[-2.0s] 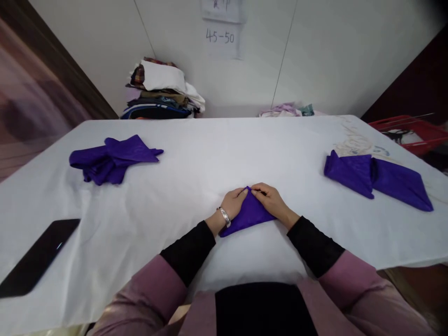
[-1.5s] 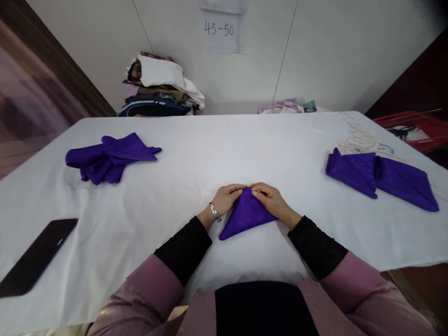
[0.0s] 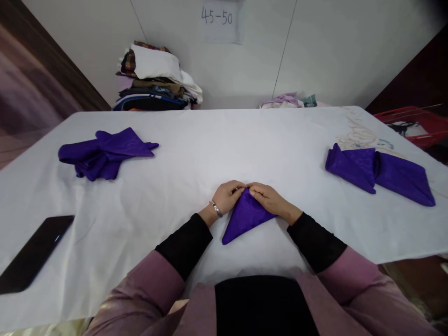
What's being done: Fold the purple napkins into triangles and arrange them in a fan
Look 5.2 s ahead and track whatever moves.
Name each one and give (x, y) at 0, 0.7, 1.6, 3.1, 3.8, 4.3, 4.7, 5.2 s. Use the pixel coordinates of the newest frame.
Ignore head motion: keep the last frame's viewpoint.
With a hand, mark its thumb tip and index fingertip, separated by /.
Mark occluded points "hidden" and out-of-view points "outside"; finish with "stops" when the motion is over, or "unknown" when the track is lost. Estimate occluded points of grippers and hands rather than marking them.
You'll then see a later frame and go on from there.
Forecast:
purple cloth napkin: (246, 215) (247, 217) (245, 217) (258, 209) stops
left hand: (243, 189)/(247, 190) (244, 189)/(245, 193) (240, 189)/(243, 188) (264, 229)/(254, 201) (258, 226)/(257, 202) (257, 226)/(255, 201) (263, 229)/(255, 202) (265, 229)/(255, 201)
right hand: (250, 192)/(250, 199) (251, 190)/(245, 194) (249, 195)/(247, 198) (286, 209)/(283, 202) (246, 236)/(239, 211) (247, 232)/(242, 202) (281, 205)/(278, 193) (280, 202)/(281, 207)

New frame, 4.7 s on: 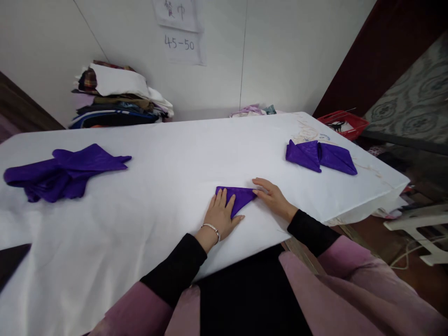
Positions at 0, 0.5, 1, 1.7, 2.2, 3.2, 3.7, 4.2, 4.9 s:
purple cloth napkin: (237, 198) (236, 197) (236, 198) (231, 197) (231, 197) (233, 196) (231, 197) stops
left hand: (242, 215)/(234, 195) (244, 214)/(233, 194) (243, 212)/(233, 195) (231, 214)/(231, 195) (234, 213)/(230, 195) (236, 211)/(229, 193) (235, 211)/(233, 194) (228, 222)/(222, 201) (236, 199)/(228, 183)
right hand: (254, 191)/(251, 183) (254, 190)/(255, 194) (254, 190)/(257, 194) (227, 222)/(221, 195) (230, 213)/(227, 189) (239, 209)/(239, 182) (227, 212)/(224, 187) (229, 210)/(226, 188) (231, 207)/(226, 187)

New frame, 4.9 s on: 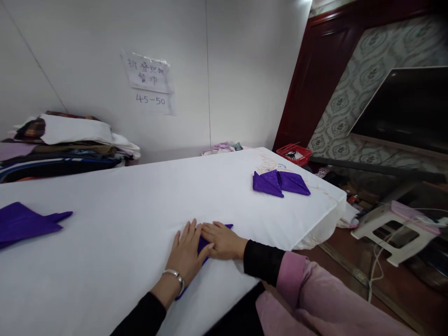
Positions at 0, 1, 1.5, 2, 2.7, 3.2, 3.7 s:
purple cloth napkin: (202, 245) (200, 246) (199, 254) (203, 248) (202, 245) (208, 242) (204, 245)
left hand: (208, 243)/(200, 225) (206, 307)/(201, 266) outside/(182, 291) (213, 249)/(200, 229) (210, 258)/(197, 235) stops
right hand: (202, 254)/(196, 230) (201, 258)/(198, 233) (203, 257)/(197, 234) (205, 253)/(198, 232) (203, 257)/(198, 233) (239, 210)/(235, 205) (198, 235)/(199, 228)

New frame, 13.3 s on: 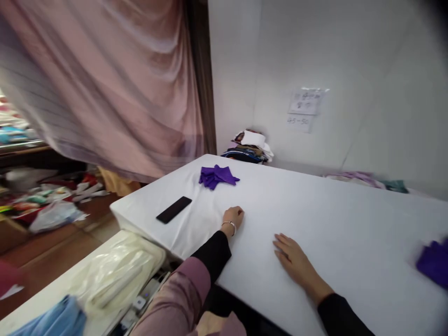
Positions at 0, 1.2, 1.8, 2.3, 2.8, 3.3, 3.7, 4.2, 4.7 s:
purple cloth napkin: (224, 175) (224, 173) (230, 176) (246, 188) (290, 209) (304, 222) (288, 216) (285, 218) (283, 218)
left hand: (241, 212)/(243, 213) (237, 183)/(230, 178) (231, 187)/(232, 184) (244, 200)/(246, 196) (277, 222)/(283, 219) (287, 240)/(288, 221) (271, 213)/(271, 216) (271, 215)/(265, 203) (278, 227)/(279, 224)
right hand: (277, 252)/(272, 243) (279, 253)/(272, 245) (280, 250)/(272, 244) (281, 245)/(275, 241) (298, 230)/(297, 221) (297, 233)/(295, 231) (291, 235)/(288, 232) (293, 236)/(291, 225) (287, 243)/(279, 234)

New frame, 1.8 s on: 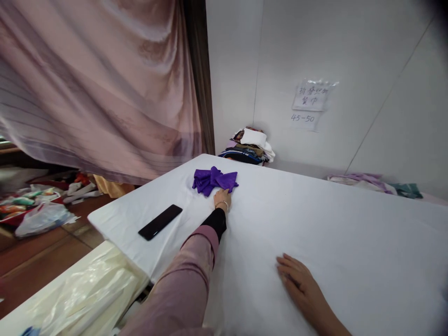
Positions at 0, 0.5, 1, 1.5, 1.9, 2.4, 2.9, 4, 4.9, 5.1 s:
purple cloth napkin: (227, 180) (245, 196) (298, 226) (316, 245) (296, 236) (292, 237) (289, 237) (260, 221) stops
left hand: (228, 194)/(230, 190) (243, 210)/(245, 205) (281, 242)/(288, 238) (295, 268)/(295, 241) (275, 231)/(275, 233) (274, 233)/(268, 216) (283, 248)/(284, 243) (227, 202)/(224, 198) (219, 203)/(220, 205) (217, 203)/(220, 205)
right hand: (285, 278)/(275, 269) (287, 271)/(280, 264) (309, 256)/(306, 241) (306, 256)/(303, 253) (300, 261)/(295, 255) (301, 260)/(298, 245) (294, 270)/(284, 256) (308, 265)/(303, 248) (308, 257)/(304, 257) (316, 254)/(313, 257)

